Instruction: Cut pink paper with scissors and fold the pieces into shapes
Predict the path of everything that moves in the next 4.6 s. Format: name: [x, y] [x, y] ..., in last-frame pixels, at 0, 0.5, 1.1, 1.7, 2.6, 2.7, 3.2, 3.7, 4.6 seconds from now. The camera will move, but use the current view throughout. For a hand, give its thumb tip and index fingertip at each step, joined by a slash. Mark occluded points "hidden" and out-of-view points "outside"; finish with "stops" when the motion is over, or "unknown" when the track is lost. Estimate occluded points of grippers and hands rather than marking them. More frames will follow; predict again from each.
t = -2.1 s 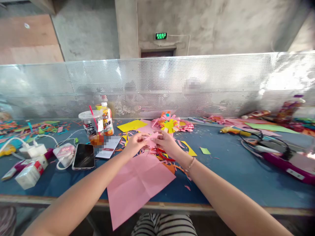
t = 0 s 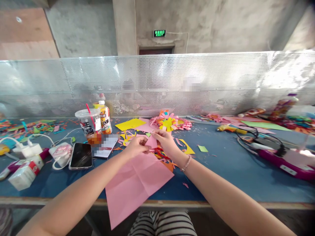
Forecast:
small folded pink paper piece: [151, 142] [151, 141] [153, 142] [153, 142] [152, 143] [152, 143] [153, 141] [153, 141] [156, 138]
left hand: [152, 148]/[149, 145] [153, 148]/[150, 146] [154, 149]/[151, 146] [153, 144]/[151, 146] [150, 140]/[144, 148] [150, 140]/[144, 148] [151, 142]/[150, 145] [151, 144]/[152, 145] [149, 141]/[150, 146]
right hand: [152, 134]/[153, 137] [152, 133]/[152, 136] [154, 133]/[155, 136] [150, 136]/[157, 141] [154, 132]/[152, 134] [156, 130]/[153, 132] [151, 135]/[156, 139] [153, 134]/[156, 138] [156, 131]/[162, 135]

